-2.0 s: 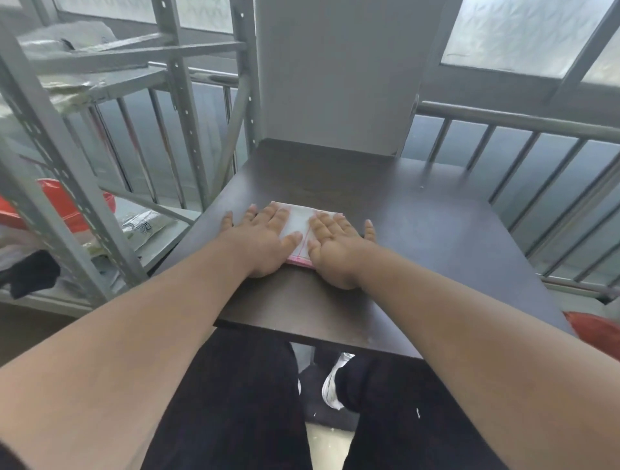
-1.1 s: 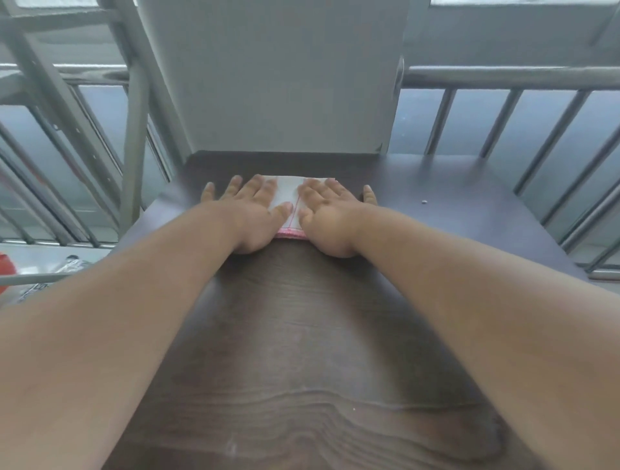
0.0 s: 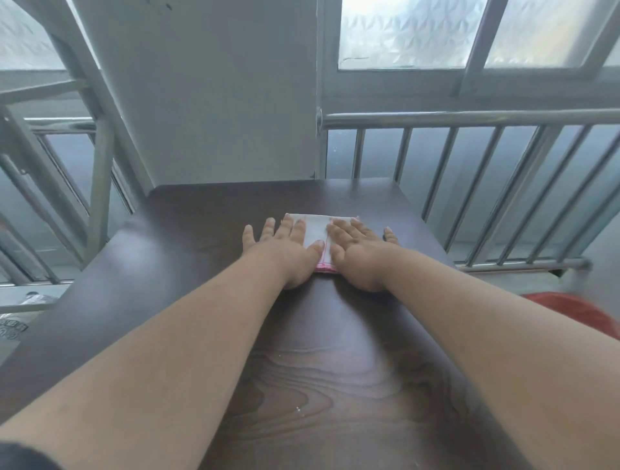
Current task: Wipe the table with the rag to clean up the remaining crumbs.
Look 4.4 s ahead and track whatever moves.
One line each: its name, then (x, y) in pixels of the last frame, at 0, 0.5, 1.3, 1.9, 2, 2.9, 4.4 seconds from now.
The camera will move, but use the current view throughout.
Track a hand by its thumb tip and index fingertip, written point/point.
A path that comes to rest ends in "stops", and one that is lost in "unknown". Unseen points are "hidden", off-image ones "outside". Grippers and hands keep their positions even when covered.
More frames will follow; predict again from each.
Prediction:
folded white rag with pink trim: (321, 243) (321, 288) (273, 367) (233, 322) (234, 305) (257, 219) (286, 285)
left hand: (317, 239)/(299, 217) (321, 290)/(298, 254) (269, 377)/(246, 315) (228, 325)/(207, 280) (229, 308)/(209, 268) (251, 217)/(237, 199) (284, 288)/(264, 252)
right hand: (335, 241)/(332, 221) (343, 292)/(337, 261) (300, 375)/(297, 321) (253, 323)/(250, 284) (252, 307)/(251, 272) (269, 216)/(266, 201) (309, 286)/(302, 256)

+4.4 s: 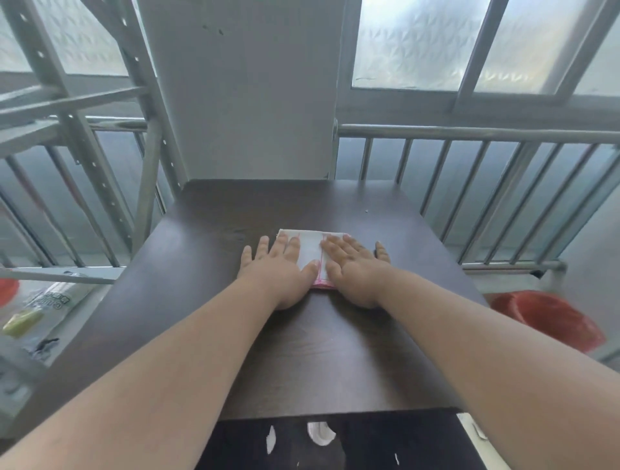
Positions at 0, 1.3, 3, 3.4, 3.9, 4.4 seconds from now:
folded white rag with pink trim: (313, 259) (154, 372) (243, 190) (234, 216) (181, 288) (119, 360)
left hand: (313, 259)/(294, 233) (136, 371)/(127, 320) (244, 178)/(229, 169) (231, 212)/(219, 198) (175, 287)/(159, 255) (105, 365)/(92, 314)
right hand: (332, 259)/(325, 237) (167, 380)/(178, 328) (255, 193)/(254, 183) (244, 214)/(243, 201) (194, 286)/(196, 259) (138, 366)/(144, 319)

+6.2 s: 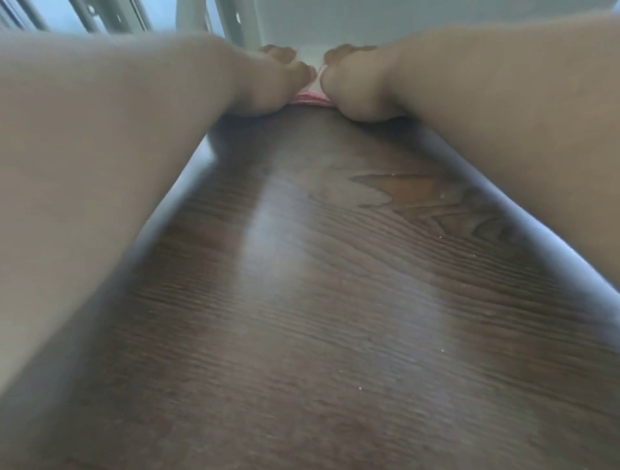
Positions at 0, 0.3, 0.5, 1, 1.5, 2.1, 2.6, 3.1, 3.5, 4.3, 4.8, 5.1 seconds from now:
folded white rag with pink trim: hidden (314, 98) (315, 133) (275, 357) hidden (427, 336) (417, 113) (416, 85) (441, 143) hidden hidden outside

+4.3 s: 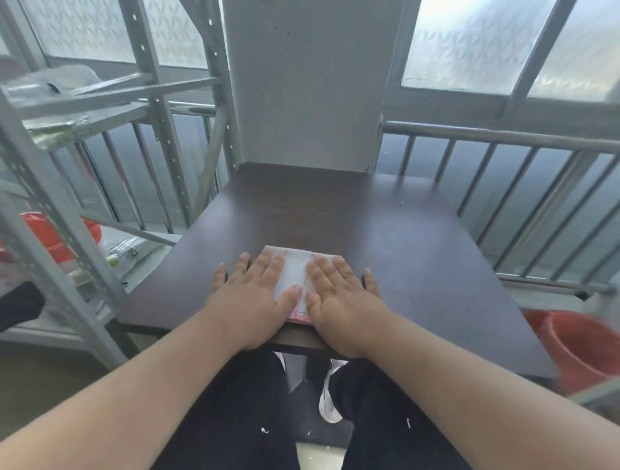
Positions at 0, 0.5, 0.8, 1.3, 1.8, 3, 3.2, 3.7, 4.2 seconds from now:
folded white rag with pink trim: (297, 284) (303, 298) (323, 262) (338, 206) (340, 178) (352, 284) (356, 305) (369, 273) (380, 196)
left hand: (294, 284)/(278, 250) (302, 298)/(285, 259) (326, 261)/(308, 231) (338, 203)/(325, 186) (341, 176)/(328, 164) (359, 288)/(337, 253) (363, 309)/(338, 269) (377, 274)/(354, 241) (383, 193)/(369, 178)
right hand: (313, 288)/(313, 259) (317, 303)/(318, 270) (337, 264)/(337, 240) (347, 206)/(346, 193) (346, 177)/(346, 170) (371, 288)/(370, 261) (377, 309)/(373, 278) (385, 276)/(384, 250) (390, 194)/(389, 184)

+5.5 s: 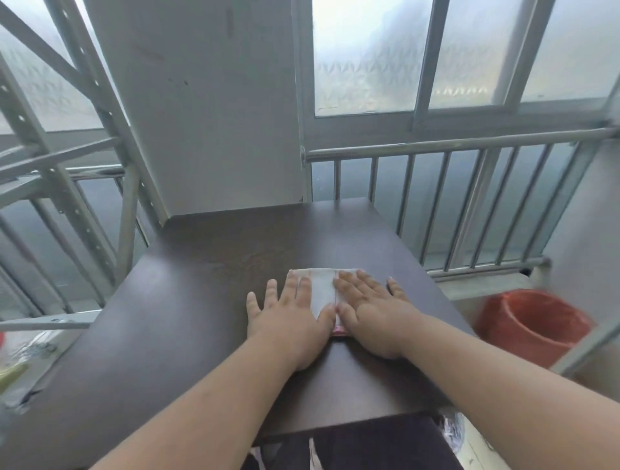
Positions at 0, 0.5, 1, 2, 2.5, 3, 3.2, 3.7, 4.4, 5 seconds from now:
folded white rag with pink trim: (326, 300) (350, 361) (359, 296) (342, 214) (355, 268) (393, 345) (418, 363) (407, 322) (357, 221) (343, 215)
left hand: (330, 302)/(305, 273) (360, 373)/(323, 322) (367, 298)/(337, 269) (345, 213)/(325, 201) (359, 270)/(333, 248) (407, 353)/(362, 308) (436, 375)/(383, 322) (423, 326)/(379, 288) (363, 219)/(342, 206) (346, 213)/(327, 201)
right hand: (341, 299)/(336, 272) (373, 364)/(362, 322) (375, 294)/(367, 269) (350, 210)/(347, 201) (369, 265)/(362, 247) (417, 346)/(402, 309) (447, 365)/(426, 325) (428, 322)/(413, 291) (367, 219)/(362, 208) (351, 213)/(349, 202)

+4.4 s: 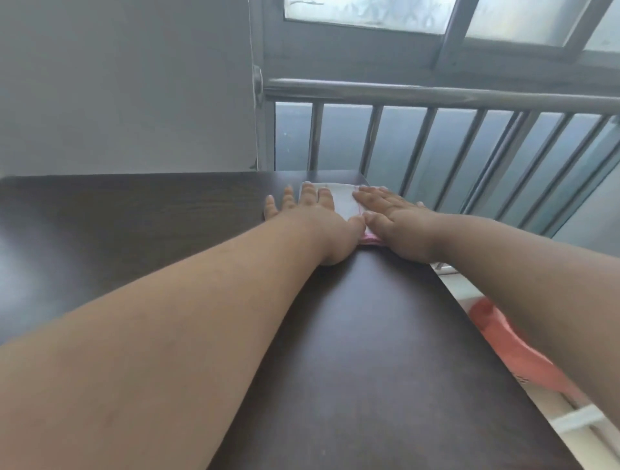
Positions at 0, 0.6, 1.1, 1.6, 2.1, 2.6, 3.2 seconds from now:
folded white rag with pink trim: (346, 213) (322, 199) (288, 315) outside outside (282, 283) (284, 187)
left hand: (360, 213)/(321, 184) (329, 198)/(297, 173) (299, 332)/(251, 267) outside outside (286, 290)/(248, 236) (289, 184)/(260, 163)
right hand: (364, 210)/(355, 190) (336, 197)/(333, 178) (321, 319)/(311, 267) outside outside (304, 284)/(297, 240) (296, 183)/(290, 167)

